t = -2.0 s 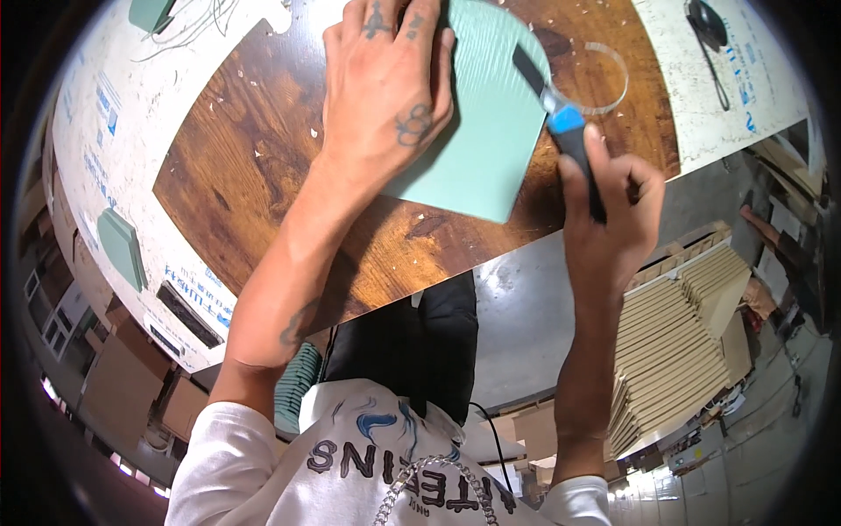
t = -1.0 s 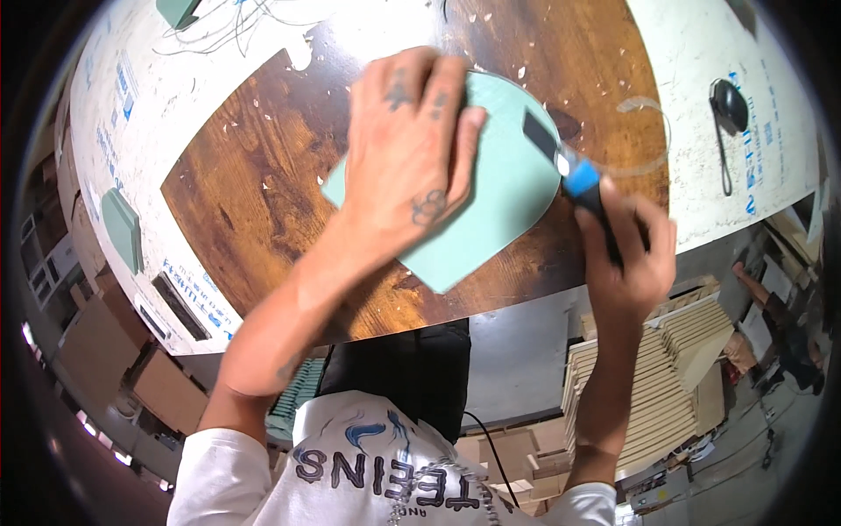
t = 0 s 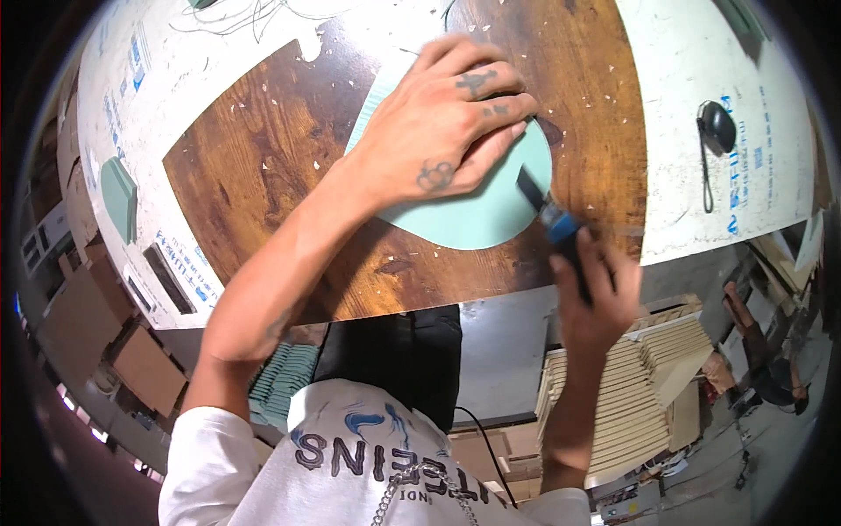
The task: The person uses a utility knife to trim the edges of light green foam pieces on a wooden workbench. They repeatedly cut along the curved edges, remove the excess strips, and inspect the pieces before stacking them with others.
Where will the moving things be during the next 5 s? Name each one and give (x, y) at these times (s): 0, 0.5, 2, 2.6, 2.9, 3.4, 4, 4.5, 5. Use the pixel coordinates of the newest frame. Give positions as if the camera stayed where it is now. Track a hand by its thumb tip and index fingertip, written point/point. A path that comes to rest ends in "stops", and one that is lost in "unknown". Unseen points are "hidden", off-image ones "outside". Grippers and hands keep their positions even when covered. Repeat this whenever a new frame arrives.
light green arch-shaped piece: (447, 155) (444, 156) (453, 158) (463, 224) (441, 302) (407, 170) (408, 155) (410, 162) (407, 165)
blue and black utility knife: (561, 230) (563, 221) (504, 51) (555, 311) (551, 361) (533, 327) (483, 288) (489, 282) (505, 159)
left hand: (504, 120)/(523, 91) (443, 126)/(458, 76) (440, 111)/(419, 76) (474, 194)/(491, 137) (440, 386)/(479, 356) (394, 92)/(392, 67) (418, 99)/(394, 53) (410, 108)/(392, 60) (409, 113)/(396, 65)
right hand: (551, 259)/(578, 230) (551, 246)/(580, 216) (524, 73)/(528, 34) (525, 294)/(528, 299) (511, 347)/(523, 342) (513, 348)/(532, 312) (470, 310)/(496, 301) (481, 307)/(506, 289) (505, 198)/(526, 169)

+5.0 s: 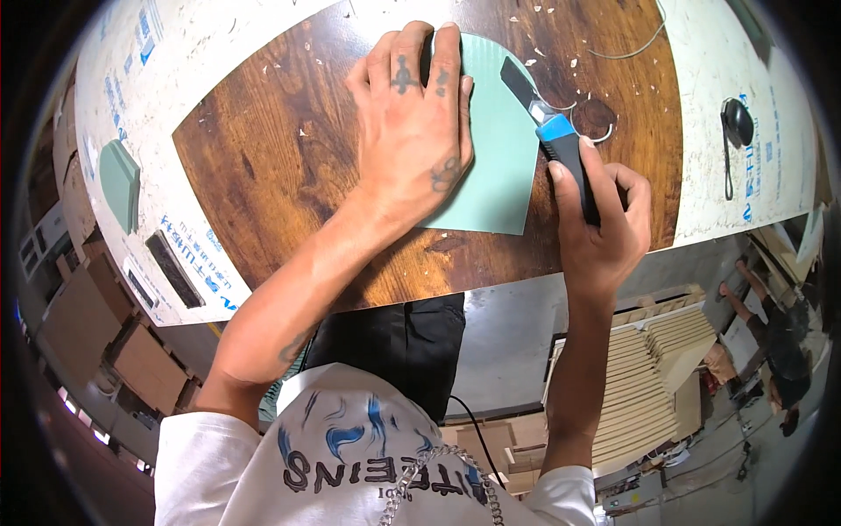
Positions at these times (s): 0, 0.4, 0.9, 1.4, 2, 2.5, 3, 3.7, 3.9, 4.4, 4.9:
light green arch-shaped piece: (463, 137) (463, 135) (463, 133) (463, 133) (466, 134) (466, 134) (462, 137) (449, 148) stops
blue and black utility knife: (559, 137) (535, 258) (530, 256) (535, 256) (540, 250) (552, 181) (566, 137) (557, 193) (556, 188) (570, 145) (571, 196)
left hand: (464, 85)/(456, 34) (468, 80)/(459, 27) (462, 72)/(455, 25) (454, 76)/(451, 26) (458, 76)/(456, 24) (446, 75)/(448, 29) (468, 84)/(463, 35) (460, 103)/(426, 50) (458, 105)/(426, 51) (476, 107)/(452, 47) (465, 102)/(444, 60)
right hand: (556, 176)/(582, 146) (527, 286)/(556, 258) (523, 284)/(553, 255) (525, 282)/(556, 255) (533, 279)/(559, 249) (549, 214)/(575, 185) (570, 174)/(591, 140) (552, 227)/(581, 194) (554, 220)/(580, 188) (572, 181)/(595, 148) (567, 223)/(595, 191)

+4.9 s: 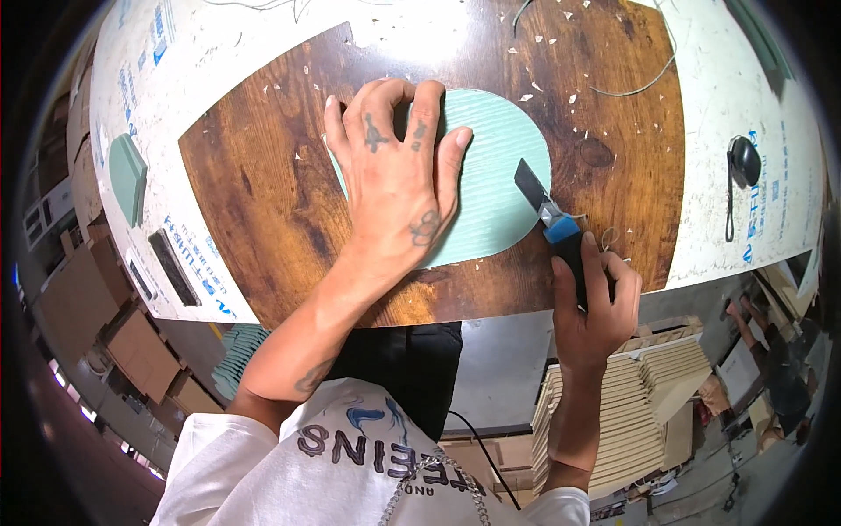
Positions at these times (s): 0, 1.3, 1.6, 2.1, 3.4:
light green arch-shaped piece: (440, 178) (448, 165) (448, 158) (464, 155) (479, 318)
blue and black utility knife: (562, 234) (575, 202) (569, 243) (573, 217) (564, 357)
left hand: (460, 135)/(441, 90) (445, 115)/(423, 55) (492, 101)/(465, 34) (451, 114)/(428, 68) (417, 307)/(401, 257)
right hand: (557, 261)/(586, 232) (569, 235)/(596, 205) (565, 267)/(591, 237) (570, 243)/(595, 210) (530, 336)/(543, 338)

